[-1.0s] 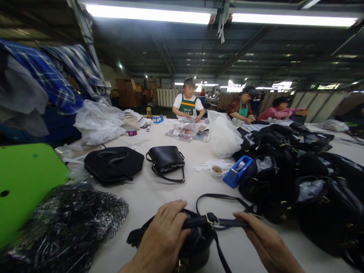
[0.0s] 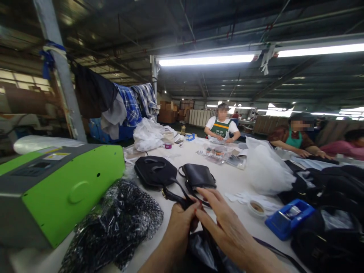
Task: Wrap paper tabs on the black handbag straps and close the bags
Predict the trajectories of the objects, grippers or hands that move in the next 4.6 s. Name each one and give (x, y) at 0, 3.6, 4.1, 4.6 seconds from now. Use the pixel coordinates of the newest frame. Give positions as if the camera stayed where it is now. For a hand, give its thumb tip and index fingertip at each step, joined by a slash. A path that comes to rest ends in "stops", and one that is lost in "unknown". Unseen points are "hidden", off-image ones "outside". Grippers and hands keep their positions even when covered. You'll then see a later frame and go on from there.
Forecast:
black handbag with gold-buckled strap: (204, 255) (228, 257) (211, 262) (215, 261)
left hand: (200, 200)/(205, 211) (202, 206)/(198, 219) (175, 192)/(177, 208) (192, 191)/(191, 203)
right hand: (195, 213)/(190, 193) outside/(258, 262) unknown

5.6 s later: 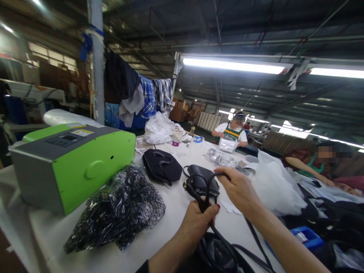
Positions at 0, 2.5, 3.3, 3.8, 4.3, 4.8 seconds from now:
black handbag with gold-buckled strap: (219, 256) hidden (229, 254) (226, 268) outside (227, 272)
white paper tab: hidden (243, 210) (223, 218) (220, 213) (217, 207) (216, 206)
right hand: (220, 175)/(212, 174) (242, 205)/(242, 211) unknown

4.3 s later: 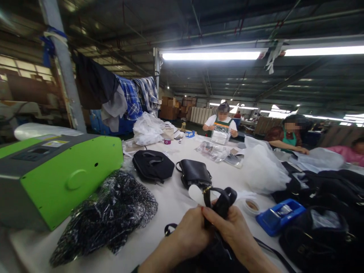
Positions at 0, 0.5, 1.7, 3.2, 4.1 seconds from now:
black handbag with gold-buckled strap: (213, 256) (199, 252) (188, 252) (193, 257) (198, 256)
white paper tab: (197, 195) (192, 193) (194, 193) (197, 220) (195, 222)
left hand: (216, 227)/(222, 221) (203, 230)/(208, 228) (195, 219)/(201, 222) (201, 225)/(202, 230) (198, 225)/(205, 231)
right hand: (202, 207)/(202, 214) (201, 212)/(203, 217) (196, 219)/(197, 220) unknown

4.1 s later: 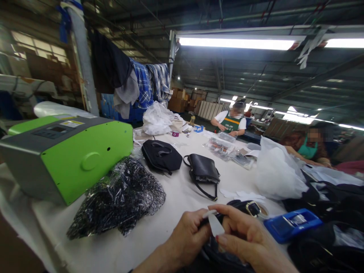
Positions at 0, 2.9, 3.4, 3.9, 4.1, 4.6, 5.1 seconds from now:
black handbag with gold-buckled strap: (217, 259) hidden hidden (221, 251) (219, 255) (218, 259) (219, 261)
white paper tab: (214, 222) hidden hidden (217, 232) (220, 235) (220, 239) (221, 239)

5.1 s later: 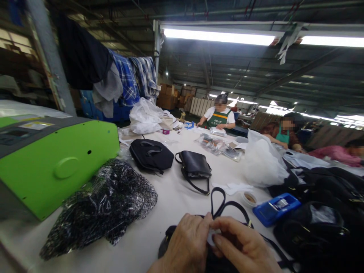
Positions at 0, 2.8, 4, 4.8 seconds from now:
black handbag with gold-buckled strap: (212, 259) (207, 250) (207, 257) (208, 263)
white paper tab: (213, 237) (192, 205) (185, 220) (175, 206)
left hand: (206, 234)/(215, 216) (198, 205)/(202, 213) (198, 221)/(199, 212) (195, 209)/(185, 204)
right hand: (212, 235)/(207, 232) (230, 251)/(216, 247) (214, 263)/(208, 267) outside/(203, 260)

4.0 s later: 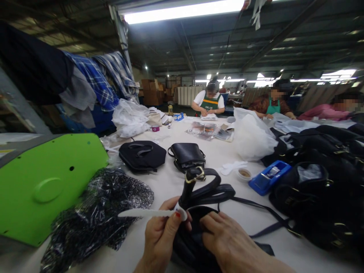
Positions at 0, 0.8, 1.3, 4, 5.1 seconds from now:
black handbag with gold-buckled strap: (198, 241) (197, 247) (201, 248) (209, 246) (207, 239)
white paper tab: (168, 214) (154, 203) (146, 202) hidden hidden
left hand: (179, 212)/(183, 202) (172, 202)/(168, 198) (149, 196)/(161, 191) (209, 262)/(209, 263) (182, 231)/(171, 236)
right hand: (208, 244)/(204, 249) (213, 269)/(198, 244) outside/(198, 237) outside (230, 244)/(218, 234)

